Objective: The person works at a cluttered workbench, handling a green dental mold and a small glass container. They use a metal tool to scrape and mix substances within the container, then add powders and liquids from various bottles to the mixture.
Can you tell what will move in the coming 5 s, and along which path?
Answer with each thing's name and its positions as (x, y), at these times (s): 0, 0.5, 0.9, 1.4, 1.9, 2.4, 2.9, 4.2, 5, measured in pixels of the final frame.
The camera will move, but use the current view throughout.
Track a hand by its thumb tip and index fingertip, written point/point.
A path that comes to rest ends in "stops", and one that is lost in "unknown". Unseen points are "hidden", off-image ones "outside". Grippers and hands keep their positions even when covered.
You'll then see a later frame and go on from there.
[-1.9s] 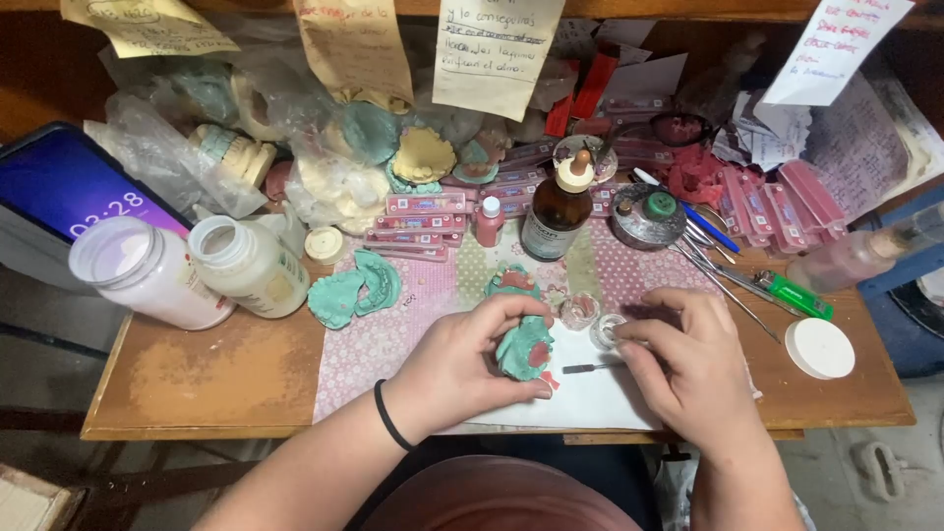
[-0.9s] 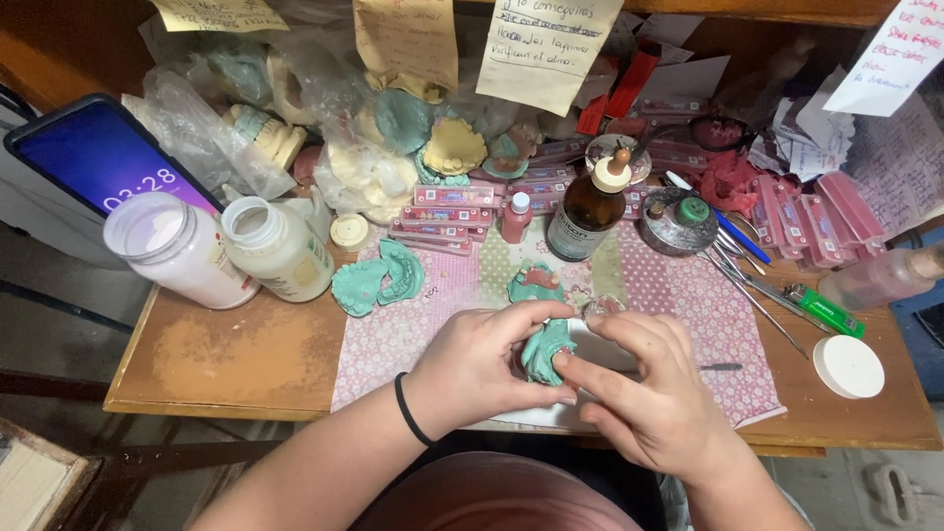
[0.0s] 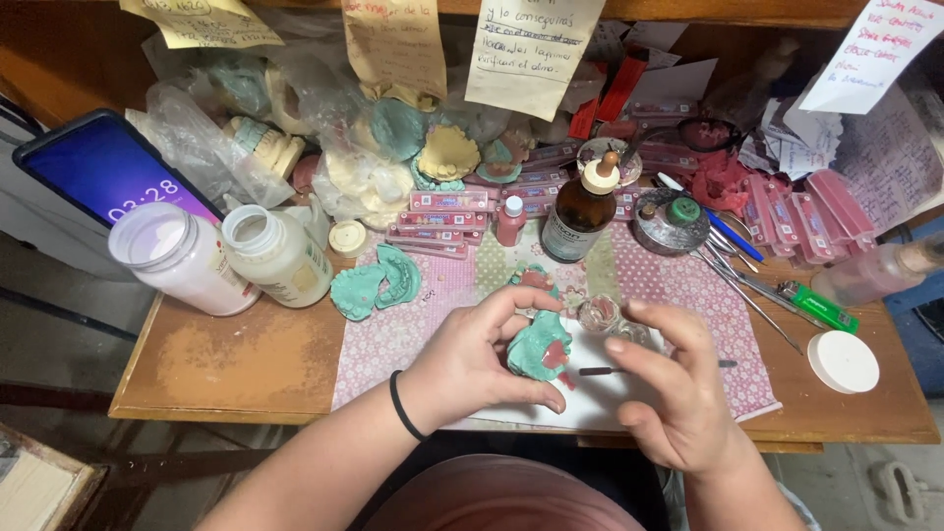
green dental mold with pink patch and single tooth: (538, 348) (528, 354) (563, 327) (576, 353) (546, 357) (544, 357) (545, 358) stops
left hand: (561, 410)/(557, 316) (566, 381)/(528, 323) (563, 391)/(540, 319) (549, 357)/(569, 319) (532, 351)/(567, 315) (529, 348)/(566, 316) (515, 359)/(564, 326) (514, 366)/(565, 337) (518, 361)/(568, 340)
right hand: (632, 417)/(613, 346) (549, 395)/(545, 340) (574, 365)/(583, 313) (605, 381)/(617, 344) (569, 387)/(600, 363) (566, 380)/(593, 363) (567, 396)/(567, 384) (557, 396)/(558, 390) (557, 400)/(561, 391)

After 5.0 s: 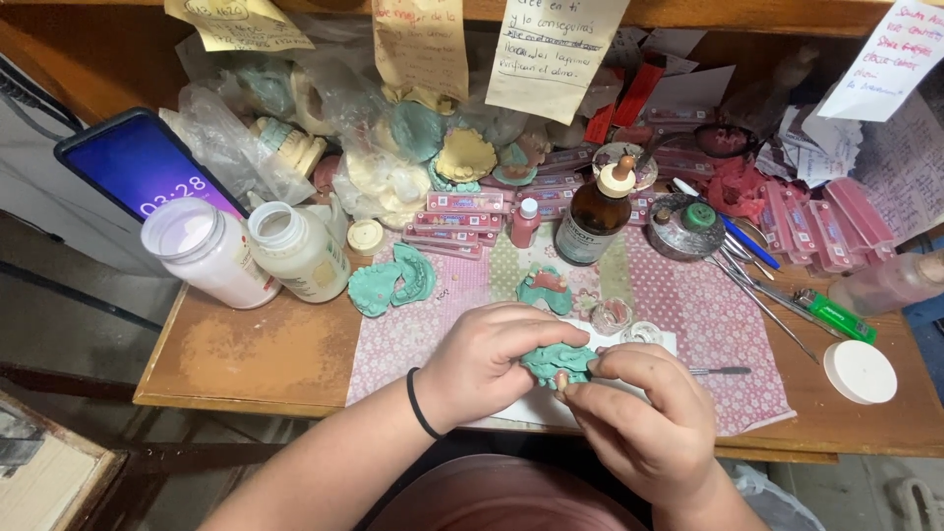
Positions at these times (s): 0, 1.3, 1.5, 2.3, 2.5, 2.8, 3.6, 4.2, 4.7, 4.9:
green dental mold with pink patch and single tooth: (559, 363) (557, 346) (558, 348) (559, 339) (554, 336) (554, 336) (555, 343) stops
double-ended metal spatula: (702, 370) (702, 370) (702, 370) (702, 370) (685, 371) (679, 377) (710, 374) (704, 382) stops
left hand: (530, 359)/(580, 339) (569, 367)/(584, 325) (569, 370)/(582, 320) (579, 382)/(570, 313) (567, 370)/(565, 309) (553, 367)/(564, 309) (553, 372)/(566, 320) (556, 375)/(570, 327) stops
right hand: (568, 398)/(572, 390) (582, 368)/(595, 341) (583, 376)/(599, 337) (592, 379)/(603, 348) (710, 374)/(700, 362) (733, 397)/(712, 374) (646, 368)/(649, 354) (641, 378)/(666, 373) stops

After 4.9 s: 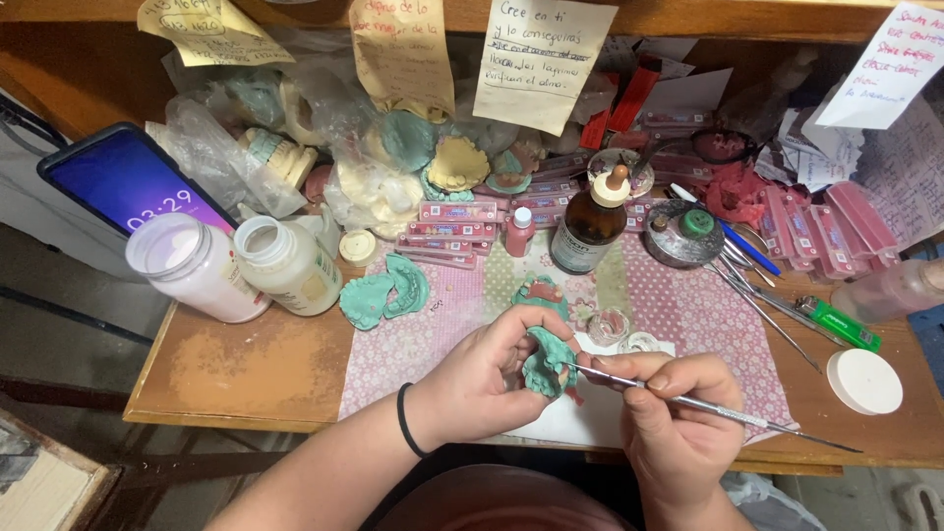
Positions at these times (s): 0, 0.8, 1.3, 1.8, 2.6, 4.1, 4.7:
green dental mold with pink patch and single tooth: (549, 361) (545, 373) (547, 377) (547, 377) (531, 331) (560, 345) (571, 350)
double-ended metal spatula: (701, 404) (710, 438) (688, 464) (690, 459) (639, 393) (666, 388) (674, 416)
left hand: (548, 393)/(568, 341) (561, 393)/(553, 357) (553, 399)/(554, 360) (560, 398)/(556, 360) (560, 371)/(527, 307) (572, 382)/(573, 311) (555, 370)/(566, 318)
right hand: (635, 396)/(660, 390) (638, 427)/(666, 419) (613, 449)/(644, 441) (621, 445)/(648, 437) (575, 375)/(599, 362) (598, 333)/(630, 344) (611, 387)/(657, 399)

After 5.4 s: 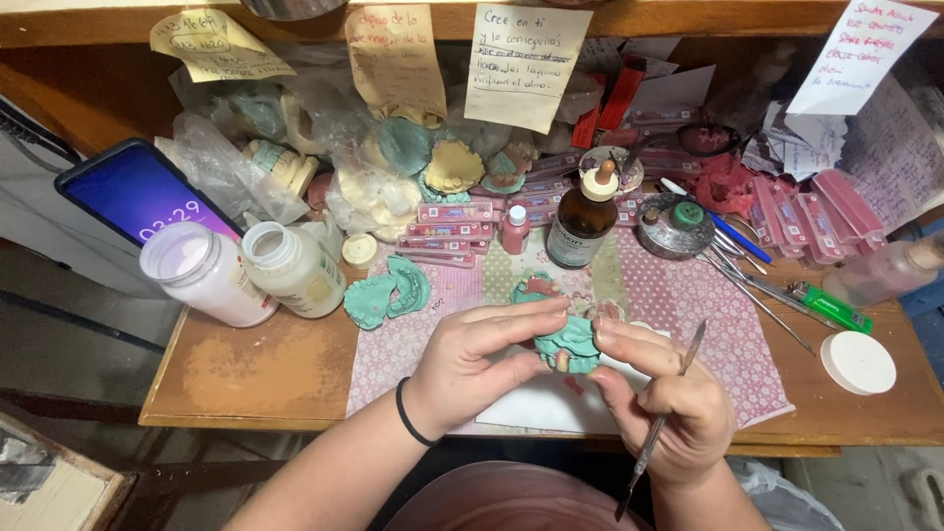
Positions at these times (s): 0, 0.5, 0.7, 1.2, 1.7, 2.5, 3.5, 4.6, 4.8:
green dental mold with pink patch and single tooth: (568, 344) (564, 340) (565, 340) (565, 340) (682, 312) (746, 300) stops
double-ended metal spatula: (662, 416) (659, 408) (663, 406) (661, 406) (777, 392) (864, 400) (684, 389) (699, 387) (699, 387)
left hand: (550, 361)/(562, 319) (547, 354)/(558, 317) (549, 356)/(560, 319) (550, 358)/(561, 321) (551, 356)/(556, 296) (574, 373)/(585, 320) (571, 384)/(563, 378) (579, 392)/(588, 352) (587, 395)/(593, 360)
right hand: (600, 383)/(648, 410) (602, 376)/(651, 405) (604, 378)/(654, 410) (605, 377)/(653, 408) (717, 345)/(780, 356) (860, 347)/(791, 326) (682, 401)/(673, 374) (697, 408)/(699, 403) outside

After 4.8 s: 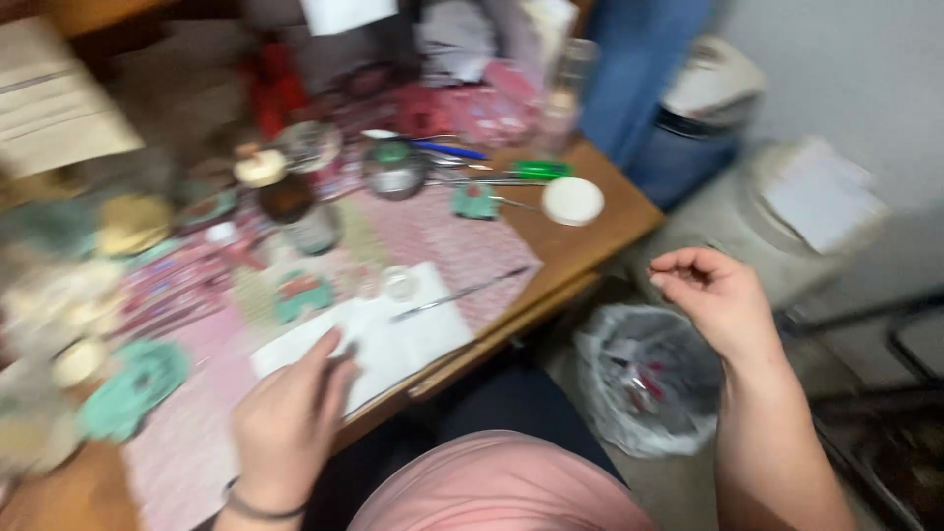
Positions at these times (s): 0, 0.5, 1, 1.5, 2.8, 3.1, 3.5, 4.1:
double-ended metal spatula: (460, 294) (460, 294) (435, 296) (496, 213) (431, 250) (480, 217) (434, 292) (399, 280)
small glass dish with pink residue: (361, 280) (361, 280) (361, 280) (338, 286) (314, 279) (315, 278) (318, 293) (339, 311)
small clear glass dish: (398, 283) (398, 283) (398, 283) (398, 283) (369, 248) (353, 254) stops
left hand: (353, 366)/(335, 334) (297, 381)/(300, 406) (315, 311)/(302, 260) (340, 293)/(325, 275) (313, 292)/(307, 252) (314, 291)/(310, 258) (333, 306)/(317, 292) (326, 318)/(323, 311)
right hand: (655, 280)/(656, 266) (686, 284)/(700, 290) (447, 295)/(435, 290) (496, 247)/(467, 236) (383, 267)/(404, 226) (434, 212)/(421, 195) (380, 299)/(370, 297) (314, 290)/(319, 304)

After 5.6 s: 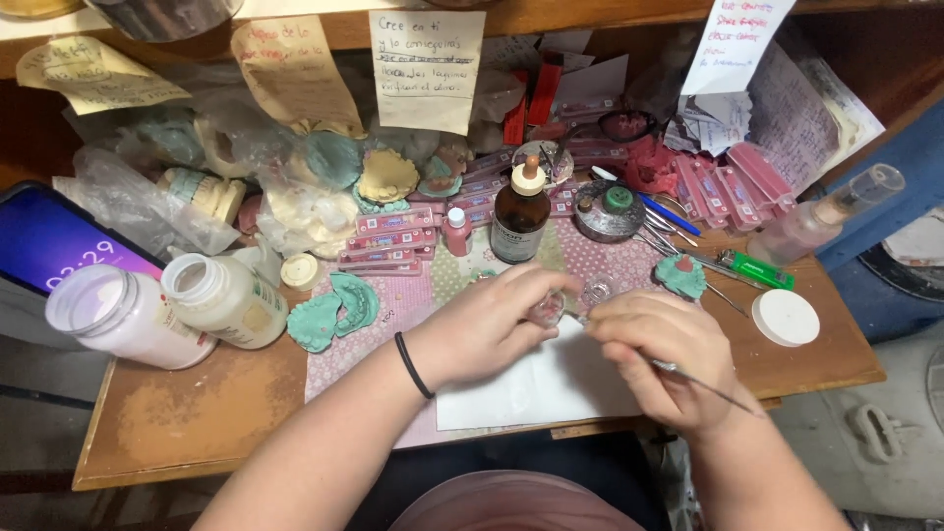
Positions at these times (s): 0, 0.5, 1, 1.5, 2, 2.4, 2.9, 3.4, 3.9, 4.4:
double-ended metal spatula: (667, 366) (654, 390) (664, 393) (646, 379) (662, 372) (637, 373) (670, 312) (721, 381) (600, 346) (861, 391)
small glass dish with pink residue: (547, 308) (531, 322) (547, 331) (538, 323) (542, 328) (529, 318) (511, 291) (536, 303) (553, 312) (527, 305)
left hand: (558, 332)/(573, 286) (572, 331)/(548, 313) (565, 367)/(572, 316) (553, 320)/(543, 312) (563, 326)/(544, 318) (521, 317)/(539, 319) (544, 293)/(520, 276) (547, 322)/(553, 289) (543, 329)/(560, 300) (536, 319)/(545, 291)
right hand: (607, 344)/(590, 339) (600, 371)/(581, 363) (612, 380)/(591, 362) (620, 359)/(601, 356) (608, 355)/(591, 352) (619, 354)/(597, 355) (689, 301)/(663, 305) (679, 350)/(667, 324) (543, 344)/(582, 353) (835, 356)/(868, 373)

